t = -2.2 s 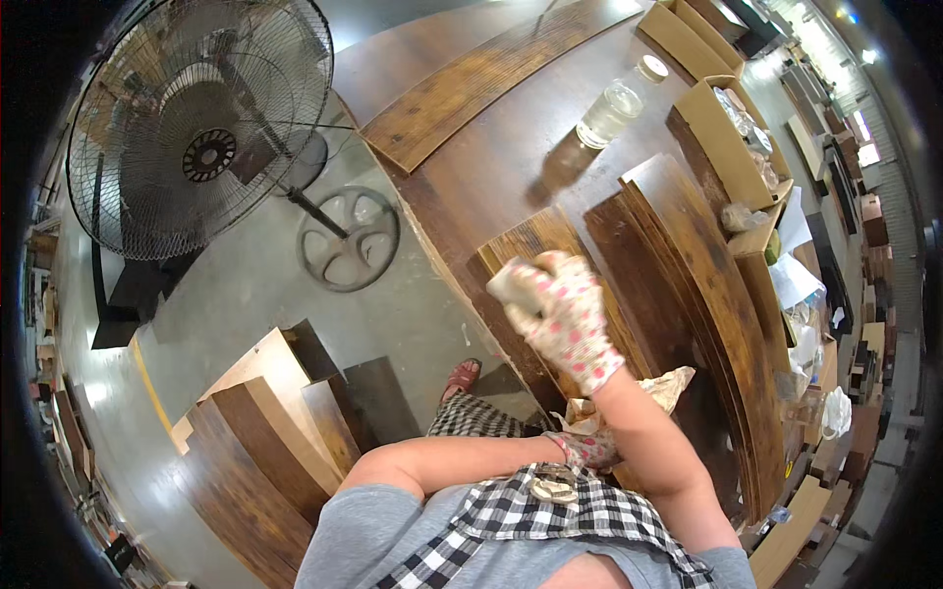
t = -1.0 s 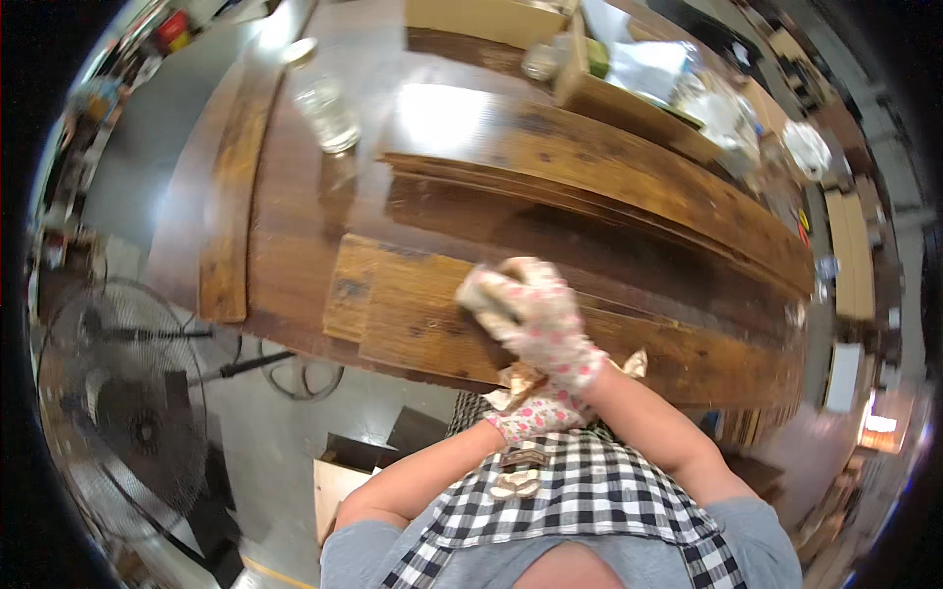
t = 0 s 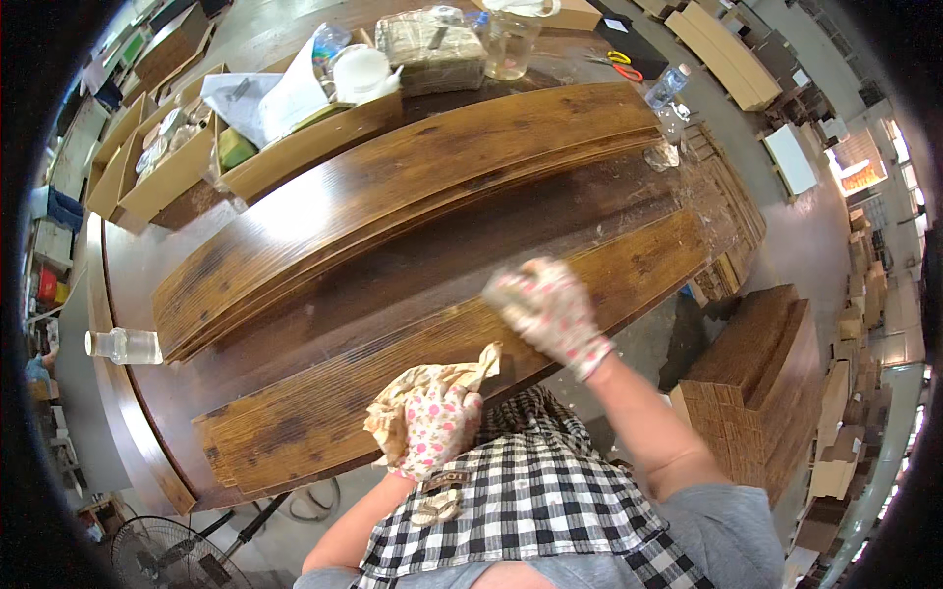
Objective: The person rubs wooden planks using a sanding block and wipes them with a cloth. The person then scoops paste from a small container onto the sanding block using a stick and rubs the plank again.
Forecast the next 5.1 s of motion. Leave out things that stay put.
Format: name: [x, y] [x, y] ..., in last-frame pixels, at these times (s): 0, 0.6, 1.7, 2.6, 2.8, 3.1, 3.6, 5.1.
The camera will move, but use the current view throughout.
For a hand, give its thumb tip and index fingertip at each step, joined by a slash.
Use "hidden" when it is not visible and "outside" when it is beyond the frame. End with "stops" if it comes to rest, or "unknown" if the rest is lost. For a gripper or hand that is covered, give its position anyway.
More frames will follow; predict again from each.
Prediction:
gray sanding block: [505, 293] [669, 211] [684, 231] [700, 227] [705, 220] [708, 223] [702, 216] [669, 288]
stained beige cloth: [420, 392] [523, 335] [526, 334] [641, 249] [618, 232] [626, 241] [622, 268] [409, 317]
left hand: [475, 403]/[468, 400] [567, 359]/[571, 348] [555, 358]/[563, 349] [659, 296]/[673, 268] [637, 285]/[644, 252] [644, 295]/[652, 264] [644, 315]/[654, 278] [443, 340]/[435, 303]
right hand: [508, 304]/[506, 287] [667, 214]/[663, 215] [684, 242]/[688, 219] [705, 237]/[703, 238] [713, 230]/[710, 223] [720, 232]/[712, 228] [717, 226]/[710, 217] [659, 296]/[684, 276]

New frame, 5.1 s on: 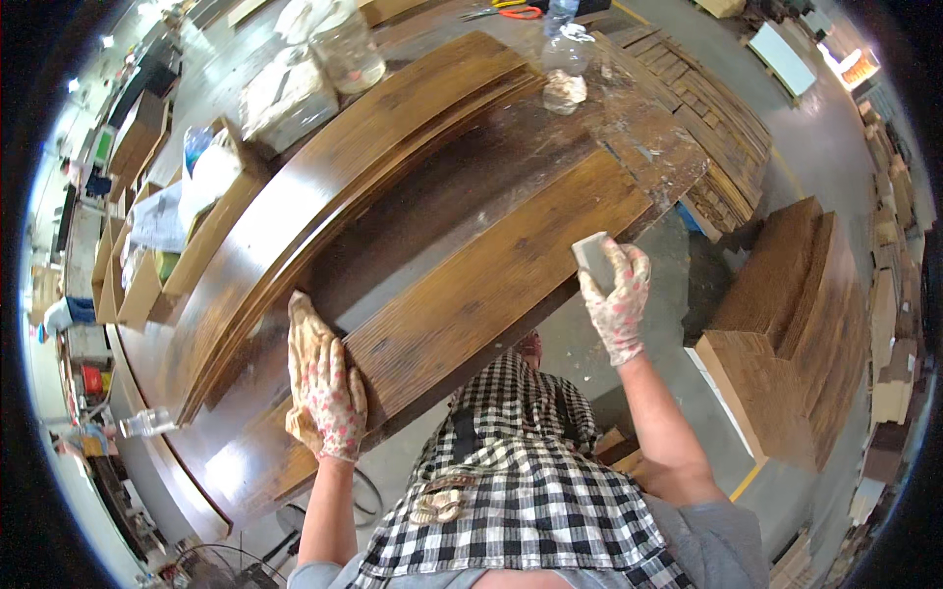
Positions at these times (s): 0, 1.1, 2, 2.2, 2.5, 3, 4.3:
gray sanding block: [595, 259] [403, 404] [299, 479] [313, 475] [256, 506] [360, 451] [501, 328]
stained beige cloth: [312, 361] [242, 438] [213, 457] [214, 462] [215, 488] [223, 485] [279, 449]
left hand: [350, 373]/[333, 342] [259, 421]/[247, 408] [230, 455]/[220, 436] [222, 457]/[215, 445] [199, 495]/[196, 481] [203, 493]/[198, 476] [298, 444]/[295, 423]
right hand: [587, 270]/[609, 240] [417, 425]/[410, 404] [314, 494]/[297, 480] [324, 484]/[304, 471] [271, 517]/[249, 510] [362, 451]/[355, 441] [490, 340]/[502, 320]

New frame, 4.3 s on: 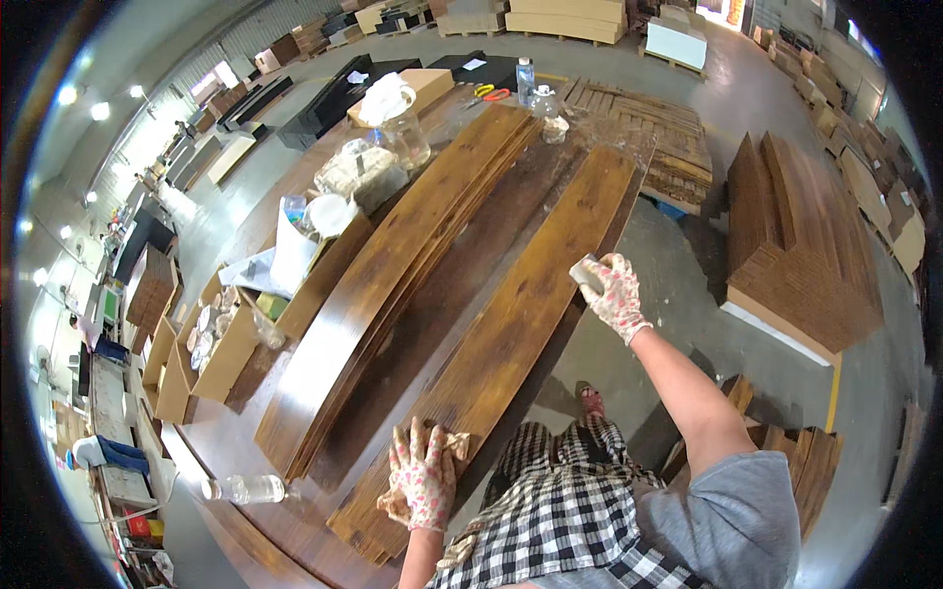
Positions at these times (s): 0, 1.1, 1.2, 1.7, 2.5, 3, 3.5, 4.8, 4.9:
gray sanding block: [588, 274] [609, 143] [616, 145] [613, 137] [624, 138] [550, 74] [527, 89] [456, 339] [448, 359]
stained beige cloth: [424, 468] [572, 199] [575, 200] [483, 411] [375, 547] [338, 567] [282, 473] [338, 556] [341, 561]
long brown wooden plank: [508, 336] [508, 336] [508, 336] [508, 336] [532, 378] [466, 314] [424, 283] [381, 298] [381, 298]
left hand: [445, 455]/[438, 431] [614, 188]/[607, 167] [619, 187]/[613, 170] [496, 387]/[468, 369] [364, 546]/[360, 548] [283, 546]/[283, 541] [273, 478]/[263, 473] [335, 563]/[326, 558] [338, 568]/[329, 563]
right hand: [584, 288]/[586, 267] [617, 140]/[617, 139] [624, 140]/[622, 142] [618, 134]/[622, 130] [623, 126]/[627, 130] [559, 66]/[553, 71] [521, 93]/[527, 89] [476, 330]/[459, 315] [466, 354]/[447, 341]

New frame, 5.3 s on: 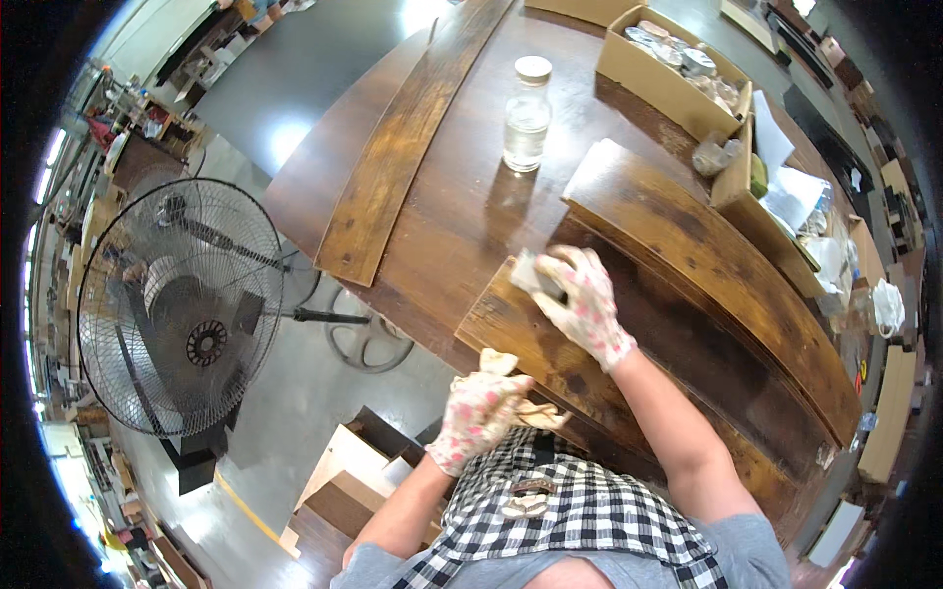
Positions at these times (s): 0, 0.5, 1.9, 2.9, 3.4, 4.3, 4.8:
gray sanding block: [535, 275] [490, 267] [730, 415] [644, 346] [740, 431] [793, 482] [778, 504]
stained beige cloth: [510, 389] [502, 387] [590, 414] [574, 411] [690, 437] [706, 437] [708, 436]
left hand: [516, 397]/[526, 382] [550, 405]/[554, 378] [591, 394]/[598, 384] [600, 415]/[605, 403] [691, 438]/[706, 427] [708, 435]/[720, 418] [713, 433]/[721, 413]
right hand: [544, 296]/[547, 266] [493, 301]/[482, 274] [713, 414]/[729, 406] [639, 368]/[648, 352] [736, 443]/[744, 438] [786, 486]/[797, 476] [765, 514]/[786, 501]

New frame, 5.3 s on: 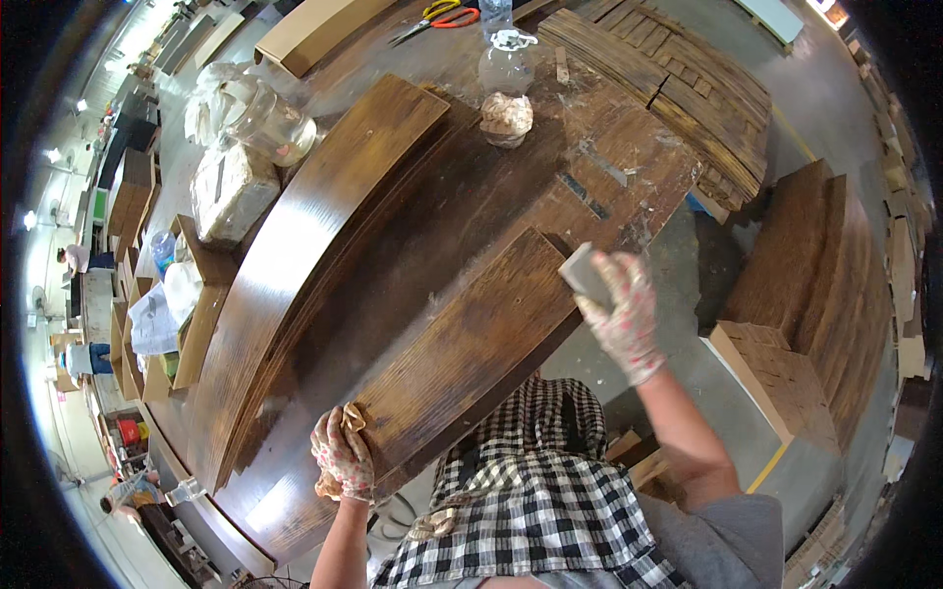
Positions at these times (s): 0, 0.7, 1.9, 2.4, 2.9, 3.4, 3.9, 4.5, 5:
gray sanding block: [586, 277] [429, 440] [373, 473] [339, 490] [333, 501] [290, 534] [303, 518] [504, 428] [641, 318]
stained beige cloth: [345, 442] [321, 463] [282, 498] [288, 499] [267, 514] [270, 513] [256, 514] [294, 502] [399, 363]
left hand: [348, 429]/[336, 412] [332, 440]/[319, 422] [282, 480]/[273, 469] [292, 480]/[279, 467] [264, 505]/[256, 494] [260, 504]/[261, 490] [245, 507]/[237, 496] [319, 489]/[294, 470] [465, 347]/[448, 306]
right hand: [576, 305]/[595, 260] [445, 443]/[449, 417] [392, 477]/[389, 459] [357, 499]/[344, 488] [345, 509]/[328, 502] [307, 541]/[286, 537] [318, 524]/[299, 516] [492, 439]/[516, 423] [635, 341]/[657, 315]

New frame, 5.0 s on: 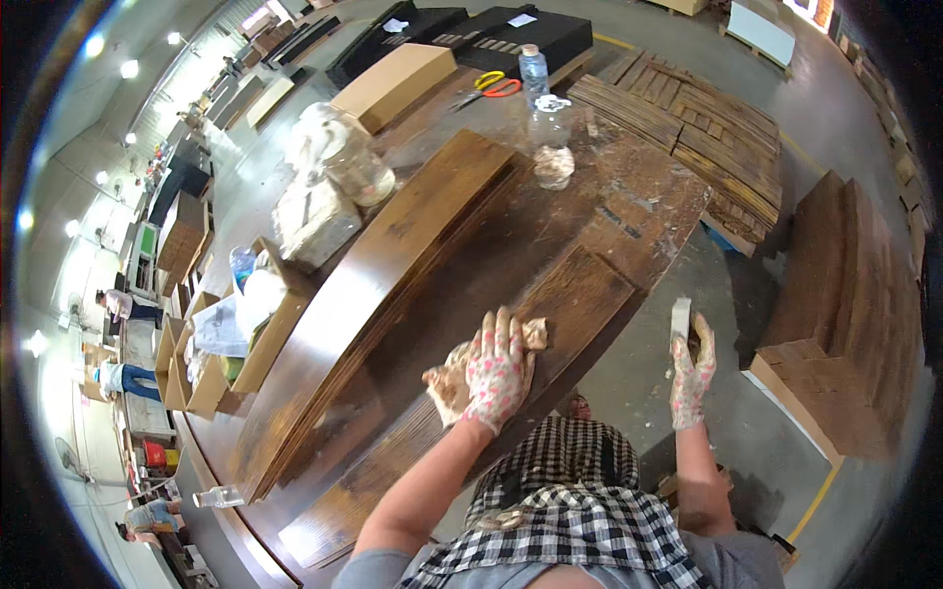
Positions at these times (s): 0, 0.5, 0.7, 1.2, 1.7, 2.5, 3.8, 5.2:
gray sanding block: [681, 321] [690, 309] [683, 314] [683, 308] [673, 311] [612, 239] [685, 192] [484, 321]
stained beige cloth: [469, 371] [474, 384] [504, 344] [501, 342] [525, 297] [365, 505] [328, 570] [406, 496]
long brown wooden plank: [457, 405] [457, 405] [457, 405] [457, 405] [457, 405] [457, 405] [466, 446] [415, 474]
left hand: [529, 357]/[514, 320] [539, 374]/[532, 336] [562, 337]/[558, 301] [557, 335]/[562, 301] [581, 297]/[584, 265] [377, 484]/[354, 471] [269, 563]/[278, 556] [398, 487]/[386, 464]
right hand: [677, 341]/[694, 317] [688, 332]/[702, 307] [682, 333]/[698, 307] [682, 330]/[695, 301] [675, 333]/[688, 304] [605, 248]/[624, 222] [696, 171]/[682, 174] [499, 329]/[492, 306]

